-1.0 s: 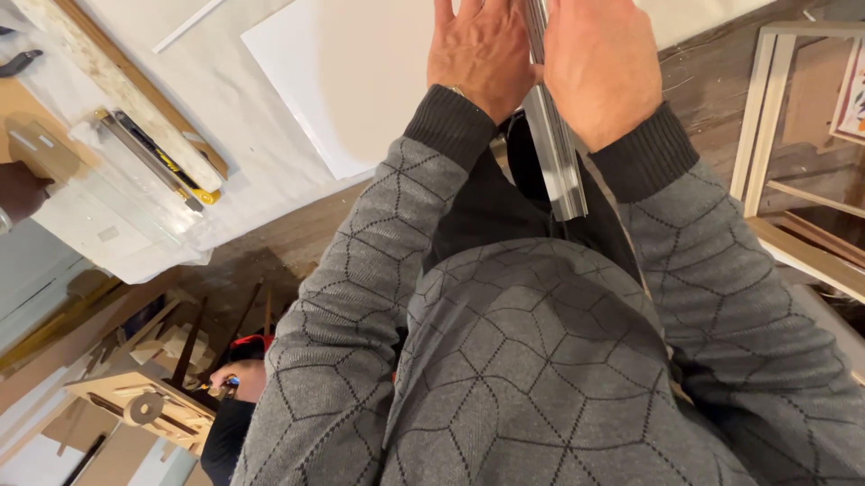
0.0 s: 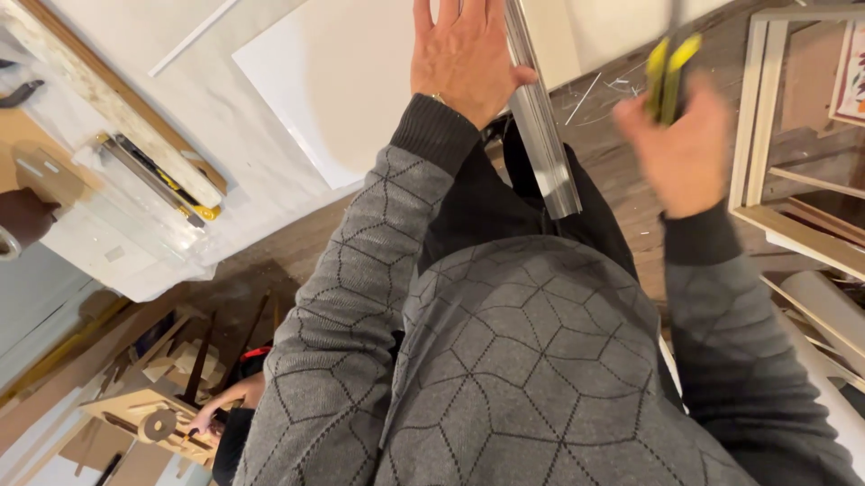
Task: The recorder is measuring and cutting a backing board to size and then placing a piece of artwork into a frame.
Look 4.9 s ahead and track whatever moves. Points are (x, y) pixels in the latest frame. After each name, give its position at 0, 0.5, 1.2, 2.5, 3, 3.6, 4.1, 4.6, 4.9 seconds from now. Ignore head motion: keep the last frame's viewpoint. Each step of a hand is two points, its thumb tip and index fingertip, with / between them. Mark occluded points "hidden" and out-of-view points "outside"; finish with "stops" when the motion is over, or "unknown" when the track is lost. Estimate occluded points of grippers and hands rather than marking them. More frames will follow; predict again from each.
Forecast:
long aluminium straightedge: (532, 94) (620, 42) (660, 30) (660, 30) (660, 30) (660, 30) (700, 37) (664, 8) (669, 10)
yellow and black utility knife: (669, 70) (702, 50) (543, 148) (576, 35) (583, 19) (704, 81) (698, 87) (636, 132) (635, 127)
off-white backing board: (395, 61) (395, 61) (395, 61) (448, 69) (444, 75) (438, 67) (427, 47) (485, 52) (485, 52)
left hand: (541, 73)/outside (473, 53)/outside (416, 68)/(361, 6) (386, 116)/(366, 106) (389, 135)/(370, 110) (373, 121)/(355, 97) (383, 119)/(357, 88) outside outside
right hand: (634, 95)/(660, 92) (643, 84)/(667, 65) (525, 170)/(533, 161) (536, 71)/(550, 52) (541, 55)/(550, 37) (662, 100)/(686, 100) (653, 106)/(661, 93) (607, 148)/(612, 140) (603, 144)/(607, 136)

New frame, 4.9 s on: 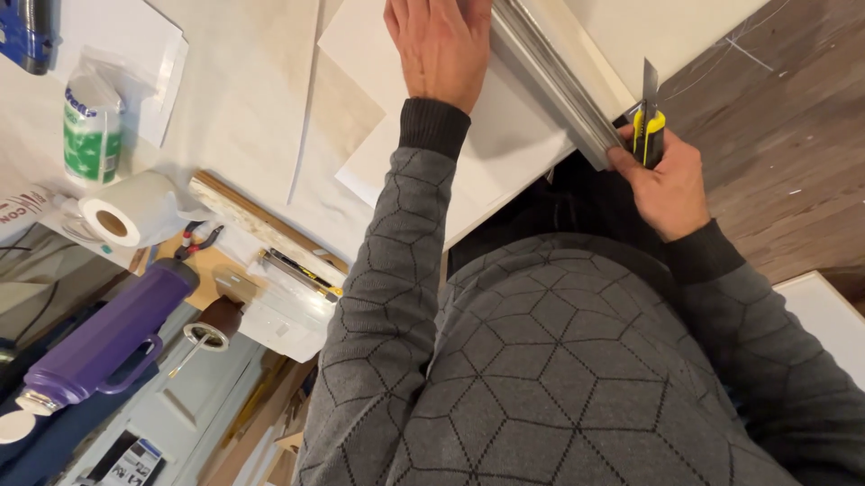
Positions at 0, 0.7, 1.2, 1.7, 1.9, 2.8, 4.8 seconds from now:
long aluminium straightedge: (547, 70) (551, 72) (569, 75) (575, 79) (571, 79) (567, 77) (550, 71)
yellow and black utility knife: (649, 128) (649, 131) (654, 128) (654, 133) (651, 131) (647, 132) (734, 185)
left hand: outside (484, 2)/outside (483, 5)/outside (485, 6)/outside (480, 7)/outside (484, 6)/outside (511, 22)/outside
right hand: (613, 153)/(621, 143) (614, 153)/(619, 142) (621, 152)/(623, 137) (619, 154)/(621, 142) (617, 154)/(619, 142) (614, 154)/(618, 141) (716, 167)/(695, 194)

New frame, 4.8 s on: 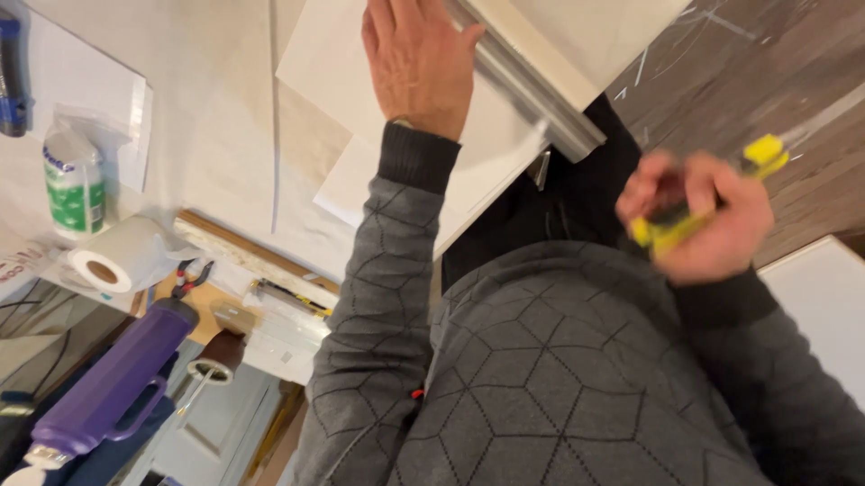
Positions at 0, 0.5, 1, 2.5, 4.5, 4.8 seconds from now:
long aluminium straightedge: (516, 74) (484, 42) (474, 42) (492, 39) (513, 45) (519, 47)
yellow and black utility knife: (723, 186) hidden hidden (640, 140) (661, 136) (663, 133)

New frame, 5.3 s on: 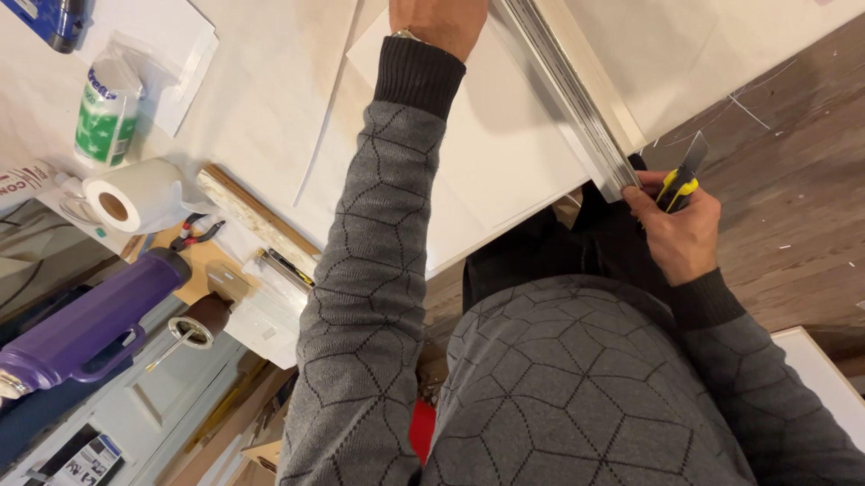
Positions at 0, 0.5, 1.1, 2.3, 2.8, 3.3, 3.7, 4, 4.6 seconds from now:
long aluminium straightedge: (557, 81) (563, 79) (578, 80) (552, 61) (555, 56) (558, 57) (557, 63) (557, 65) hidden
yellow and black utility knife: (680, 184) (678, 180) (698, 176) outside outside outside outside (567, 39) (606, 113)
right hand: (630, 189)/(635, 178) (632, 185)/(639, 175) (651, 185)/(655, 172) outside unknown

